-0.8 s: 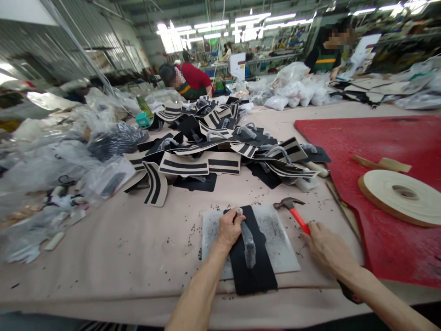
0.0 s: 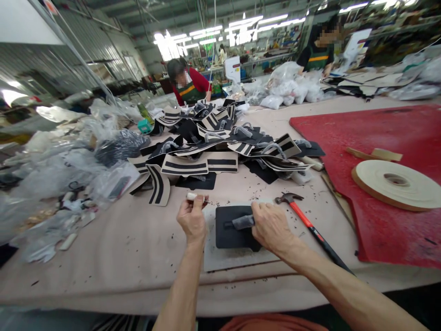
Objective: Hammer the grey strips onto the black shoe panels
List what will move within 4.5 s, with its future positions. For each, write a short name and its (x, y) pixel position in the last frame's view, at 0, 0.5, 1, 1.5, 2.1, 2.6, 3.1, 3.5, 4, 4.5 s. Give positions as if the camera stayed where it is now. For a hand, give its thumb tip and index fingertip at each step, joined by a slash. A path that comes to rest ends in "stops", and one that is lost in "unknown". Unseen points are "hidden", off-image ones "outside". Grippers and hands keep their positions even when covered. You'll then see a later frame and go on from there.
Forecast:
claw hammer with orange and black handle: (311, 229) (311, 229) (311, 229) (311, 229) (313, 230) (285, 212) (284, 222) (307, 228) (311, 226) (311, 226)
small punch tool with white wrapped grip: (196, 198) (213, 202) (231, 206) (234, 208) (239, 211) (239, 210) (240, 214) (240, 212) (221, 204) (220, 209)
black panel with grey strip: (245, 226) (250, 231) (249, 247) (250, 247) (250, 248) (250, 247) (251, 249) (251, 248) (247, 249) (173, 229)
left hand: (203, 196)/(201, 197) (220, 202)/(216, 201) (234, 206)/(233, 205) (237, 209)/(236, 208) (241, 214)/(244, 213) (241, 214)/(244, 213) (241, 215)/(244, 215) (242, 215)/(244, 213) (226, 204)/(228, 208) (227, 215)/(226, 219)
right hand: (259, 222)/(254, 217) (254, 217)/(254, 211) (236, 226)/(242, 222) (235, 235)/(241, 221) (304, 226)/(307, 226) (277, 213)/(283, 222) (276, 217)/(284, 225) (295, 220)/(297, 221) (250, 233)/(238, 229) (215, 203)/(202, 201)

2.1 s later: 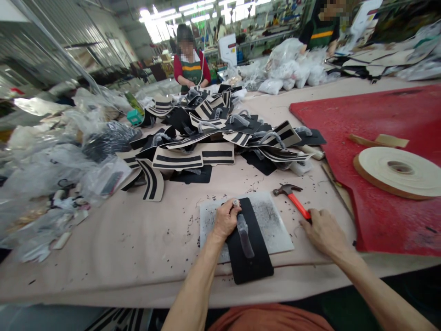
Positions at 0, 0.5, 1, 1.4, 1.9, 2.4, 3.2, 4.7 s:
claw hammer with orange and black handle: (311, 221) (283, 206) (282, 217) (306, 219) (309, 217) stops
small punch tool with white wrapped grip: (235, 204) (235, 203) (237, 206) (236, 205) (216, 198) (216, 203) (216, 210) (228, 200)
black panel with grey strip: (247, 241) (247, 240) (248, 242) (247, 241) (244, 242) (162, 227) hidden hidden
black panel with grey strip: (274, 148) (274, 148) (274, 148) (274, 148) (274, 148) (274, 148) (273, 142) (245, 241)
left hand: (237, 207)/(241, 206) (237, 207)/(240, 206) (237, 208)/(241, 208) (238, 208)/(241, 206) (222, 197)/(223, 201) (223, 209)/(222, 213) (220, 210)/(219, 210) (232, 200)/(231, 198)
right hand: (302, 217)/(305, 216) (274, 207)/(280, 216) (273, 211)/(282, 218) (293, 211)/(295, 212) (246, 226)/(235, 223) (208, 198)/(194, 196) (269, 151)/(274, 147) (237, 234)/(237, 224)

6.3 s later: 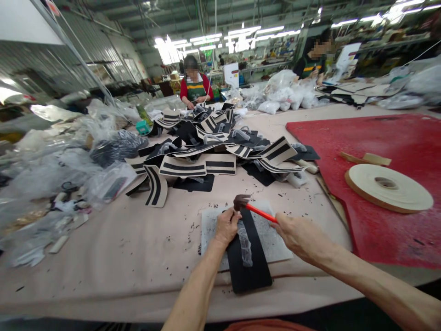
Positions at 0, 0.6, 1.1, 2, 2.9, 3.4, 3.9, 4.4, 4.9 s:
claw hammer with orange and black handle: (280, 223) (293, 225) (304, 233) (304, 233) (304, 233) (306, 234) (275, 212) (281, 223) (312, 230)
small punch tool with white wrapped grip: (236, 212) (236, 211) (237, 213) (217, 208) (232, 208) (236, 209) (237, 209) (238, 214) (236, 210)
black panel with grey strip: (247, 249) (245, 246) (249, 247) (243, 237) (248, 240) (250, 243) (249, 245) (248, 248) (248, 243)
left hand: (238, 214)/(241, 215) (239, 216)/(242, 215) (239, 215)/(240, 216) (223, 207)/(221, 208) (235, 208)/(235, 207) (238, 212)/(241, 210) (238, 213)/(241, 213) stops
right hand: (276, 219)/(282, 225) (288, 229)/(294, 233) (256, 238)/(243, 226) (246, 231)/(244, 217) (241, 236)/(241, 230) (299, 230)/(302, 231) (270, 213)/(275, 219) (274, 220)/(280, 225) (276, 229)/(271, 216)

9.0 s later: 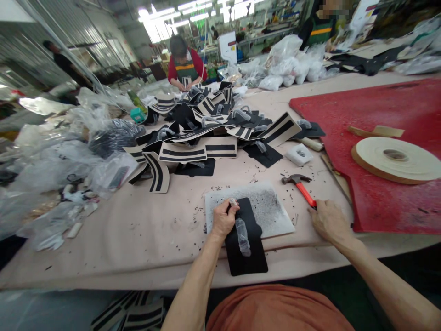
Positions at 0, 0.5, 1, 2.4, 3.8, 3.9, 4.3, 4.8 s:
claw hammer with orange and black handle: (316, 208) (287, 201) (274, 219) (327, 216) stops
small punch tool with white wrapped grip: (233, 203) (235, 202) (236, 207) (234, 204) (232, 185) (234, 185) (236, 187) (239, 188)
black panel with grey strip: (244, 236) (244, 236) (244, 239) (244, 240) (249, 219) (251, 221) stops
left hand: (236, 206)/(238, 204) (236, 207)/(239, 206) (236, 208)/(240, 208) (237, 207)/(238, 207) (236, 185)/(235, 184) (239, 185)/(238, 184) (239, 187)/(238, 187) (242, 191)/(243, 190)
right hand: (308, 206)/(313, 205) (280, 205)/(286, 212) (272, 211)/(279, 217) (258, 238)/(244, 231) (244, 205)/(243, 205) (246, 204)/(244, 206) (246, 205)/(245, 204) (266, 204)/(267, 196)

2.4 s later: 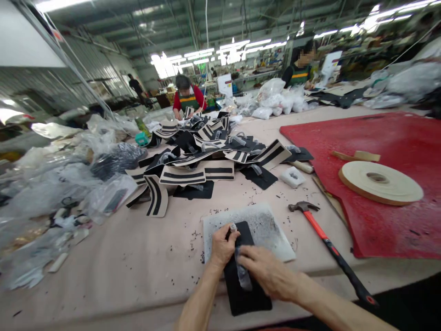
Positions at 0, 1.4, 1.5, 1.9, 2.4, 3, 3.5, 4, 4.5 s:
claw hammer with orange and black handle: (327, 242) (327, 242) (327, 242) (327, 242) (327, 242) (308, 223) (288, 168) (303, 223) (316, 236)
small punch tool with white wrapped grip: (233, 228) (231, 208) (233, 208) (235, 210) (238, 211) (239, 212) (239, 212) (240, 214) (235, 212)
black panel with grey strip: (245, 268) (249, 247) (251, 248) stops
left hand: (236, 232)/(237, 231) (235, 208)/(233, 207) (237, 208)/(236, 207) (238, 210)/(237, 209) (240, 214)/(242, 213) (241, 215)/(244, 214) (241, 216)/(245, 214) (242, 217)/(245, 215) (241, 213)/(240, 214)
right hand: (259, 267)/(244, 259) (244, 229)/(242, 229) (245, 228)/(243, 230) (245, 229)/(244, 228) (265, 228)/(265, 219) (298, 214)/(302, 224) (279, 175)/(278, 184) (295, 219)/(299, 230) (249, 235)/(236, 228)

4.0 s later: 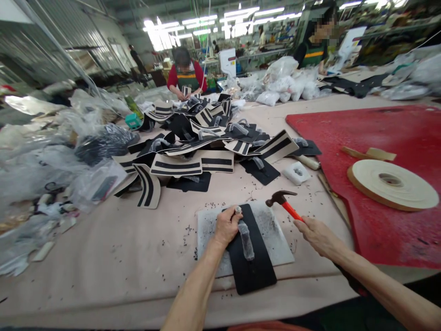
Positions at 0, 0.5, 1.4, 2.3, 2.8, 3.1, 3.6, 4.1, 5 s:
claw hammer with orange and black handle: (305, 225) (317, 239) (317, 239) (317, 239) (317, 239) (317, 239) (317, 239) (316, 238) (293, 186)
small punch tool with white wrapped grip: (238, 211) (233, 209) (202, 216) (210, 216) (228, 206) (234, 207) (237, 207) (241, 208) (242, 209)
black panel with grey strip: (260, 170) (260, 170) (260, 170) (248, 234) (250, 248) stops
left hand: (240, 214)/(243, 213) (239, 210)/(238, 210) (210, 217)/(214, 223) (217, 217)/(216, 220) (232, 208)/(232, 207) (239, 208)/(238, 206) (241, 208)/(241, 207) (244, 211)/(246, 210) (244, 213)/(247, 212)
right hand: (297, 220)/(300, 231) (246, 235)/(233, 227) (208, 206)/(206, 196) (247, 224)/(245, 207) (246, 241)/(245, 231) (245, 241)/(245, 230) (244, 242)/(245, 230) (294, 226)/(297, 219) (291, 195)/(295, 201)

